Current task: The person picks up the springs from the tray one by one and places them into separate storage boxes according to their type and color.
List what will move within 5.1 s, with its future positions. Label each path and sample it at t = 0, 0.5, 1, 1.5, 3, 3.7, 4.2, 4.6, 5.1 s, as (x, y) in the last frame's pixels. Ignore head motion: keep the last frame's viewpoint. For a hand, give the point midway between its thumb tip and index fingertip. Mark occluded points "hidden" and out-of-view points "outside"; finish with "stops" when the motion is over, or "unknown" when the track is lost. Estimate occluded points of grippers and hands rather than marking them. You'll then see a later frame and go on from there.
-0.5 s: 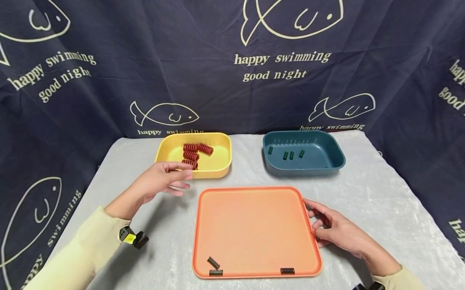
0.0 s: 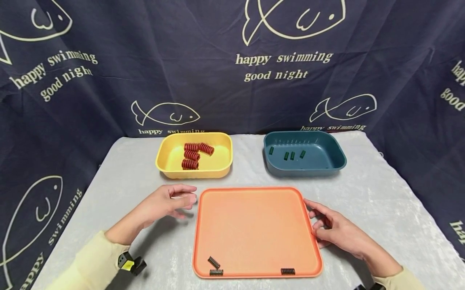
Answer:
dark green coil spring: (214, 263) (214, 263) (214, 263) (214, 263) (214, 263) (212, 261) (214, 258) (222, 242) (244, 215)
left hand: (199, 195) (203, 209) (204, 217) stops
right hand: (312, 217) (312, 218) (312, 217) (312, 215) (228, 245) (214, 264) (218, 263) (228, 247) (248, 217)

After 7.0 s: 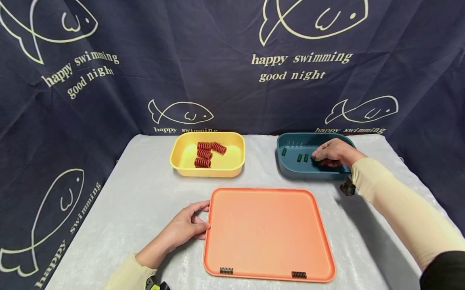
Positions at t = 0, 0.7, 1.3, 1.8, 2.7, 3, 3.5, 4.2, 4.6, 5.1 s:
dark green coil spring: (227, 271) (227, 271) (227, 271) (227, 271) (227, 271) (225, 271) (226, 271) (229, 267) (239, 254) (258, 223)
right hand: (318, 158) (316, 154) (284, 170) (254, 216) (228, 262) (227, 268) (228, 276) (234, 272) (244, 259) (263, 227)

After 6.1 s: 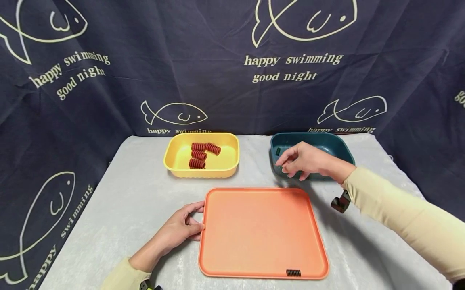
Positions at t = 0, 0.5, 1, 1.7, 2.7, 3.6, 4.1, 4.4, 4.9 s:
dark green coil spring: (283, 168) (290, 155) (296, 151) (302, 149) (303, 151) stops
right hand: (285, 168) (292, 154) (297, 148) (304, 149) (304, 148) (286, 185) (287, 225) (292, 246) (297, 270)

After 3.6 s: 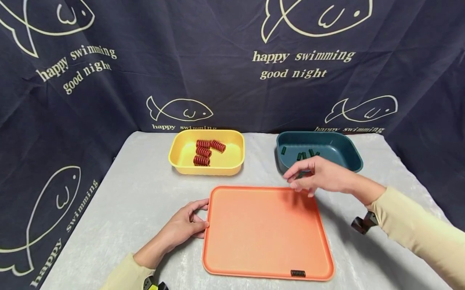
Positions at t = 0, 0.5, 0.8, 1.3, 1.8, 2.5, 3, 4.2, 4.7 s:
dark green coil spring: (298, 273) (298, 273) (298, 273) (298, 273) (297, 274) (299, 262) (303, 220) (308, 164) (306, 153)
right hand: (293, 185) (294, 226) (298, 247) (303, 272) (304, 279) (303, 266) (307, 224) (313, 166) (310, 153)

